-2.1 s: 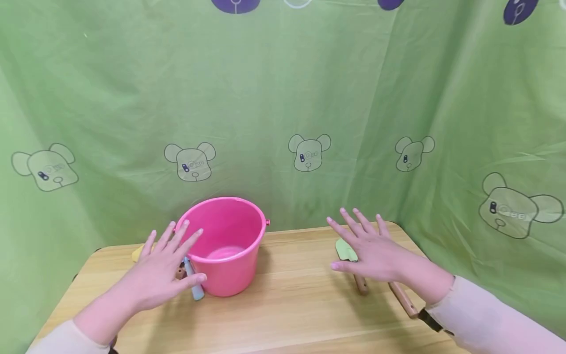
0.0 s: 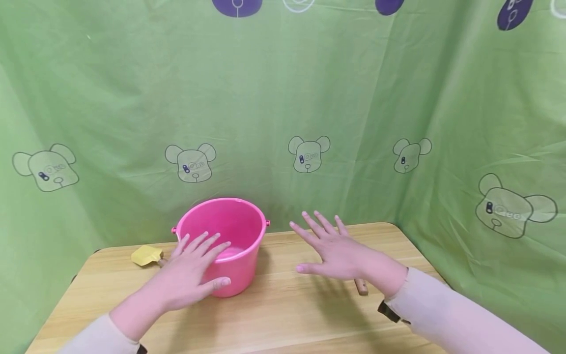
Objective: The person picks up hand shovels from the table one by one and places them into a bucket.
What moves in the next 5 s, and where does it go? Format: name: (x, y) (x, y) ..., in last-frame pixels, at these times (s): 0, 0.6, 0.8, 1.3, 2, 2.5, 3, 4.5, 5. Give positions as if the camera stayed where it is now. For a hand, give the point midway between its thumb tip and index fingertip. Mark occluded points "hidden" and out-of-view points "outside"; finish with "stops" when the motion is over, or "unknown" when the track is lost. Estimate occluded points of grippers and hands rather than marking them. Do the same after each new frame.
pink plastic bucket: (224, 247) (224, 247) (224, 247) (224, 247) (224, 247) (224, 247) (223, 245) (242, 247) (251, 246)
left hand: (245, 259) (243, 263) (242, 264) (240, 267) (237, 267) (236, 266) (235, 264) (250, 265) (260, 264)
right hand: (309, 243) (289, 246) (285, 246) (274, 246) (261, 249) (255, 248) (260, 257) (276, 258) (286, 258)

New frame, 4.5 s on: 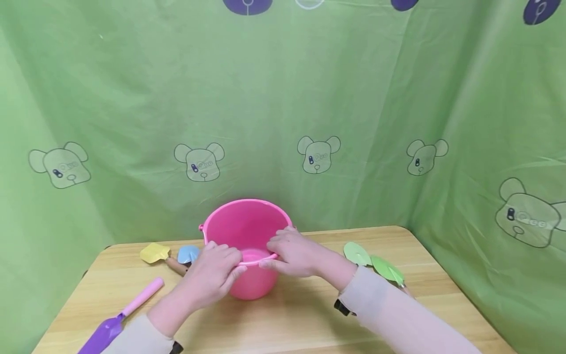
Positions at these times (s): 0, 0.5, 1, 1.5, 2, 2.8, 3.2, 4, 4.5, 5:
pink plastic bucket: (249, 248) (258, 247) (266, 247) (267, 248) (271, 248) (272, 249) (273, 251) (273, 256) stops
left hand: (257, 267) (266, 266) (273, 266) (277, 266) (280, 265) (280, 268) (282, 271) (282, 278) stops
right hand: (283, 261) (293, 261) (299, 261) (302, 262) (306, 262) (307, 264) (308, 267) (310, 273) stops

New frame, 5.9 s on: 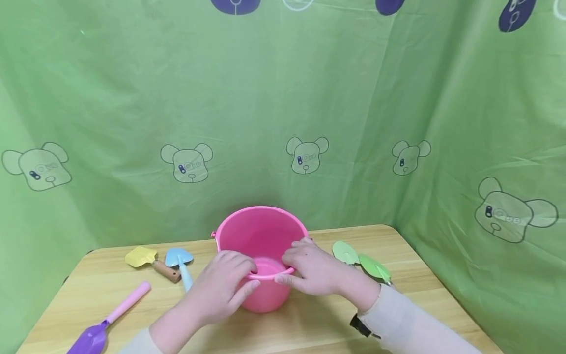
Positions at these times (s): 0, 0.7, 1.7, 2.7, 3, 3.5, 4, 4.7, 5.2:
left hand: (273, 277) (266, 267) (256, 263) (230, 256) (220, 257) (202, 260) (187, 261) (173, 269) (171, 277)

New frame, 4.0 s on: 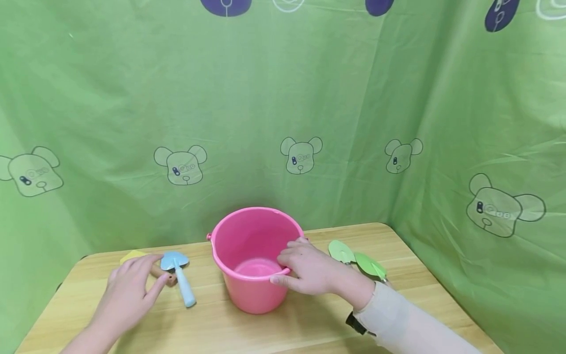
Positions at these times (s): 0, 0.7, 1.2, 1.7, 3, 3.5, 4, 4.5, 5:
purple shovel with pink handle: (104, 327) (104, 327) (104, 327) (104, 327) (107, 325) (107, 324) (108, 323) (110, 320) (114, 315)
left hand: (182, 263) (168, 272) (166, 280) (161, 288) (152, 292) (151, 292) (152, 294) (155, 290) (158, 285)

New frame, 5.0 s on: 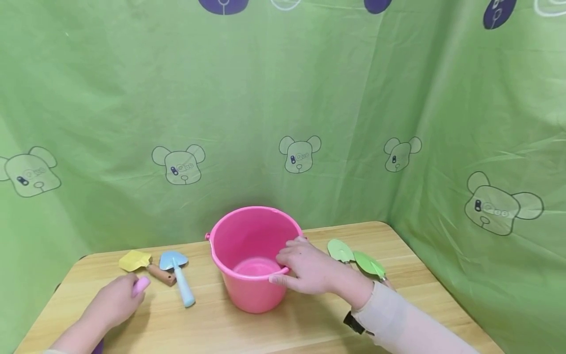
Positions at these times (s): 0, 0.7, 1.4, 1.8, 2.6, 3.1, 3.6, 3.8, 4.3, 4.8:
purple shovel with pink handle: (112, 316) (119, 310) (134, 303) (140, 302) (155, 294) (162, 287) (169, 274) (170, 266) (171, 252) (176, 230)
left hand: (157, 285) (164, 275) (174, 266) (180, 266) (183, 266) (188, 261) (191, 247) (191, 241) (191, 221) (197, 196)

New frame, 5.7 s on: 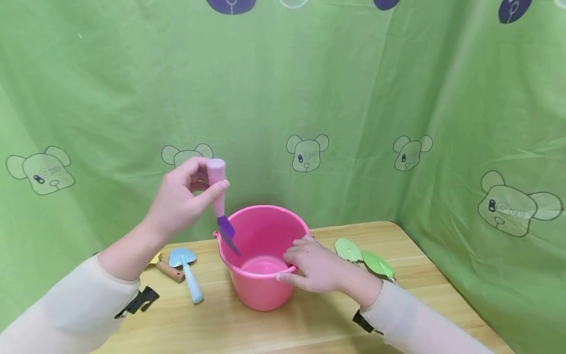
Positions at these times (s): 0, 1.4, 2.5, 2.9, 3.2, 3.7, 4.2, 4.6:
purple shovel with pink handle: (221, 211) (250, 240) (259, 253) (261, 256) (263, 258) stops
left hand: (238, 178) (267, 211) (280, 232) (282, 237) (282, 241) (282, 245) stops

